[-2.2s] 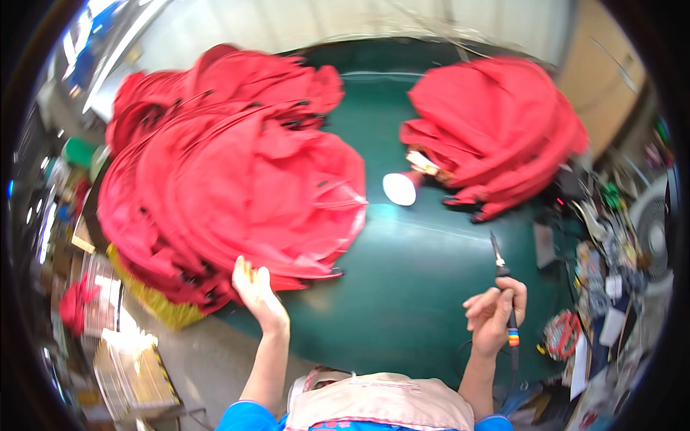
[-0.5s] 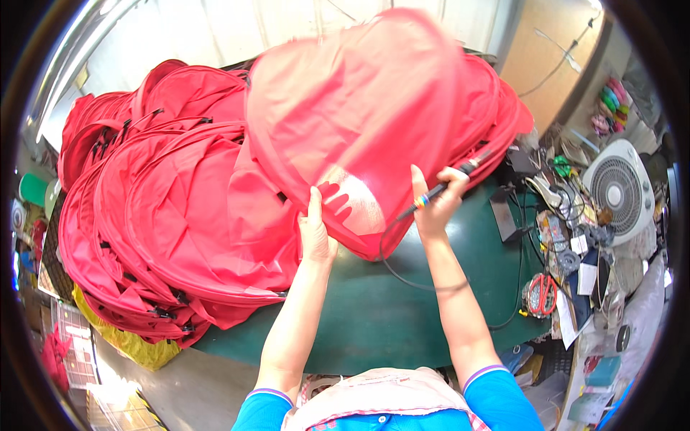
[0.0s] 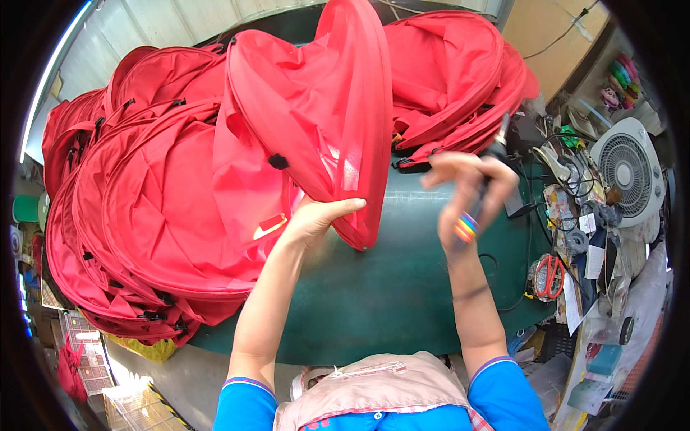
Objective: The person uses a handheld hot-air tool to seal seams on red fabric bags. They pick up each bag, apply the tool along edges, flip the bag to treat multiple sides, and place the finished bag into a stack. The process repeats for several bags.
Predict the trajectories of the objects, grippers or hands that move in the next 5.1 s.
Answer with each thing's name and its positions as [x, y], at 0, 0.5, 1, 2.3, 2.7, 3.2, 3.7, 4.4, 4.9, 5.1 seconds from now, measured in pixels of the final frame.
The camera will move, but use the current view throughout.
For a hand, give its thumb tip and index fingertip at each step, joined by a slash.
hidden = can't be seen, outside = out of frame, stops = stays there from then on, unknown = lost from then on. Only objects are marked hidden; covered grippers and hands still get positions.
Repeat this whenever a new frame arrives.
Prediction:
black soldering iron with rainbow band: [485, 178] [401, 271] [405, 250] [485, 254] [399, 278] [414, 34] outside [431, 126] [398, 272] [395, 265]
red fabric canopy with bear print: [313, 124] [308, 130] [302, 129] [352, 140] [358, 140] [344, 177] [303, 96] [326, 120] [329, 133] [328, 132]
left hand: [364, 203]/[350, 173] [349, 198]/[335, 174] [347, 196]/[338, 177] [347, 203]/[322, 177] [357, 200]/[345, 182] [365, 294]/[348, 227] [371, 213]/[344, 180] [354, 206]/[345, 183] [351, 208]/[343, 190] [355, 210]/[346, 193]
right hand: [455, 173]/[466, 158] [386, 259]/[380, 246] [390, 230]/[378, 223] [460, 252]/[461, 236] [385, 265]/[374, 253] [389, 48]/[385, 31] outside [405, 126]/[416, 115] [383, 262]/[377, 242] [381, 248]/[372, 231]

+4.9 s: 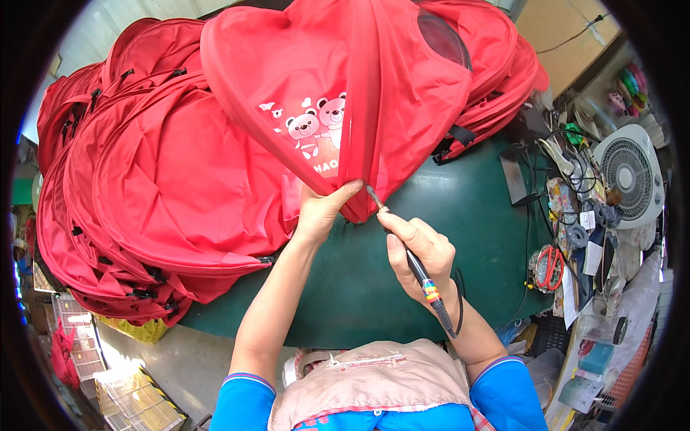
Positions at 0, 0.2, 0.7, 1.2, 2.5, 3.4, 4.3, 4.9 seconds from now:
black soldering iron with rainbow band: [408, 250] [403, 243] [413, 157] [404, 259] [537, 242] [196, 237] [445, 155] [466, 119]
red fabric canopy with bear print: [340, 102] [337, 101] [350, 101] [384, 95] [466, 53] [518, 65] stops
red fabric canopy with bear print: [183, 178] [183, 178] [183, 178] [183, 178] [183, 178] [189, 179] [293, 105] [276, 37]
left hand: [357, 183]/[349, 164] [361, 185]/[352, 168] [367, 193]/[355, 175] [355, 166]/[352, 153] [505, 114]/[495, 112] [233, 259]/[231, 245] [299, 159]/[282, 147] [289, 133]/[282, 116]
right hand: [391, 239]/[387, 217] [389, 224]/[381, 205] [399, 154]/[410, 151] [388, 244]/[380, 227] [548, 240]/[531, 225] [197, 261]/[190, 244] [402, 132]/[439, 133] [413, 102]/[455, 112]

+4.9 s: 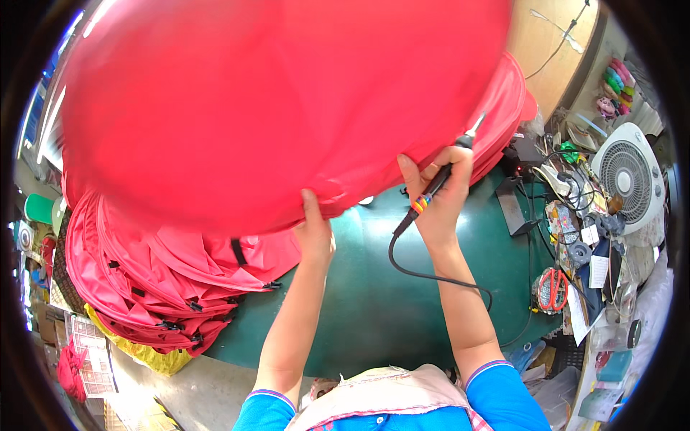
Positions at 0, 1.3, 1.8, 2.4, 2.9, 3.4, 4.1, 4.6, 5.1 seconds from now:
black soldering iron with rainbow band: [445, 170] [440, 234] [423, 243] [418, 295] [408, 277] [335, 80] [397, 106] [432, 154] [399, 278]
red fabric canopy with bear print: [286, 108] [315, 158] [341, 165] [364, 167] [364, 164] [343, 222] [319, 149] [328, 154] [335, 157]
left hand: [303, 193]/[296, 176] [373, 225]/[358, 200] [336, 244]/[323, 219] [364, 218]/[340, 193] [373, 217]/[347, 198] [353, 347]/[350, 301] [304, 194]/[320, 180] [352, 222]/[339, 197] [353, 221]/[341, 201]
right hand: [399, 161]/[436, 165] [422, 217]/[406, 232] [396, 230]/[422, 223] [402, 284]/[395, 268] [392, 257]/[381, 254] [334, 92]/[322, 71] [368, 114]/[378, 93] [407, 152]/[418, 142] [387, 268]/[375, 257]

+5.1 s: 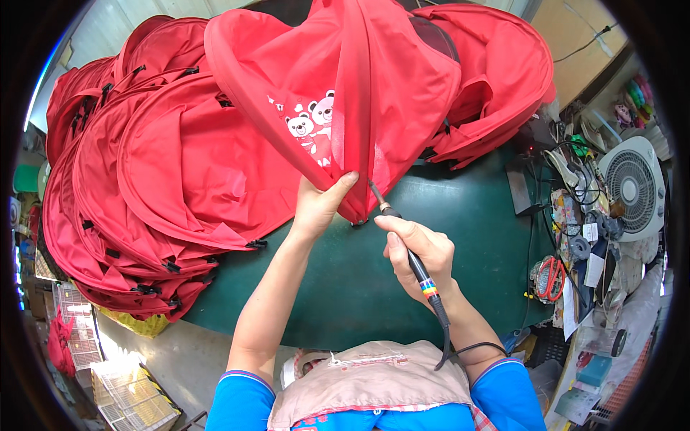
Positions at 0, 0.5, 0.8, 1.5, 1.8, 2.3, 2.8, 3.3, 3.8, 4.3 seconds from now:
black soldering iron with rainbow band: [406, 246] [447, 156] [455, 153] [391, 243] [504, 216] [535, 246] [532, 226] [345, 208] [395, 169] [421, 198]
red fabric canopy with bear print: [340, 102] [339, 106] [329, 104] [349, 88] [356, 89] [475, 25] [463, 62] stops
red fabric canopy with bear print: [199, 167] [199, 167] [199, 167] [199, 167] [199, 167] [199, 167] [199, 167] [154, 180] [259, 88] [290, 112]
left hand: [356, 175]/[343, 152] [370, 187]/[353, 164] [316, 186]/[309, 180] [351, 165]/[344, 169] [345, 157]/[331, 153] [463, 70]/[459, 67] [434, 167]/[423, 141] [265, 204]/[259, 201] [371, 235]/[354, 218] [362, 251]/[385, 241]
right hand: [393, 233]/[380, 218] [410, 154]/[418, 152] [419, 147]/[438, 141] [376, 222]/[364, 209] [507, 199]/[474, 192] [554, 243]/[529, 230] [546, 234]/[528, 209] [318, 220]/[314, 204] [339, 183]/[370, 175] [348, 218]/[386, 217]

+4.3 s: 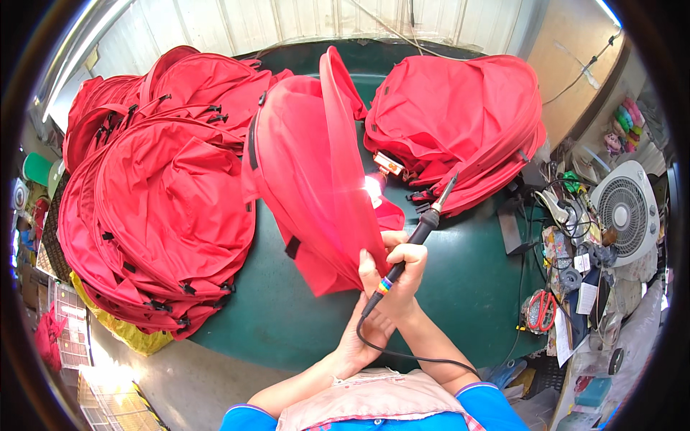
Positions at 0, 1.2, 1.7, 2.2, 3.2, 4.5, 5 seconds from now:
black soldering iron with rainbow band: [414, 241] [421, 173] [428, 275] [426, 261] [488, 269] [454, 32] [431, 113]
red fabric canopy with bear print: [318, 178] [336, 155] [340, 159] [343, 157] [374, 173] [341, 160] [339, 150]
left hand: [364, 288]/[384, 281] [384, 240]/[377, 213] [380, 224]/[369, 200] [387, 227]/[376, 208] [374, 216]/[357, 193] [282, 265]/[254, 227] [299, 188]/[323, 175]
right hand: [353, 257]/[384, 257] [389, 185]/[412, 182] [424, 269]/[414, 257] [417, 236]/[407, 237] [467, 270]/[467, 256] [421, 23]/[437, 10] [403, 112]/[417, 92]

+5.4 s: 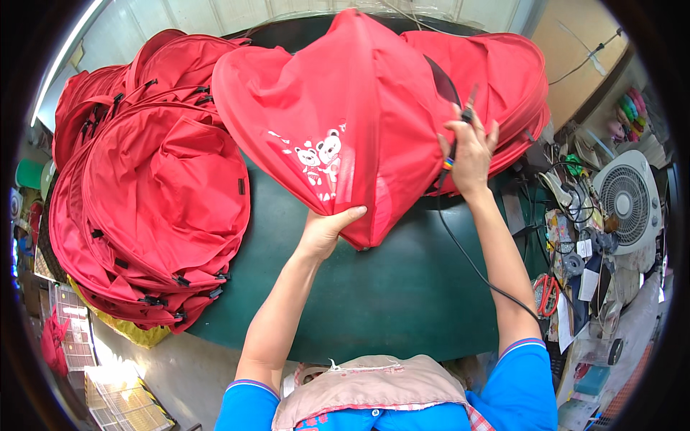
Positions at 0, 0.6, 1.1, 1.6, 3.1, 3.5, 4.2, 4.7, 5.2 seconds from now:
black soldering iron with rainbow band: [460, 135] [408, 264] [402, 174] [399, 279] [548, 266] [523, 237] [377, 211] [501, 265] [415, 156]
red fabric canopy with bear print: [340, 129] [349, 137] [347, 135] [344, 129] [473, 88] [467, 93] stops
red fabric canopy with bear print: [167, 189] [167, 189] [167, 189] [167, 189] [167, 189] [167, 189] [271, 162] [344, 105] [314, 127]
left hand: [363, 205]/[348, 175] [367, 204]/[353, 181] [366, 207]/[360, 198] [345, 196]/[332, 177] [523, 137]/[512, 139] [302, 233]/[275, 221] [378, 262]/[339, 229] [292, 210]/[270, 185] [365, 213]/[362, 193]
right hand: [441, 130]/[450, 121] [390, 253]/[385, 240] [373, 179]/[383, 168] [380, 271]/[374, 256] [560, 266]/[548, 249] [539, 243]/[522, 225] [327, 213]/[354, 204] [474, 197]/[509, 230] [380, 159]/[403, 156]

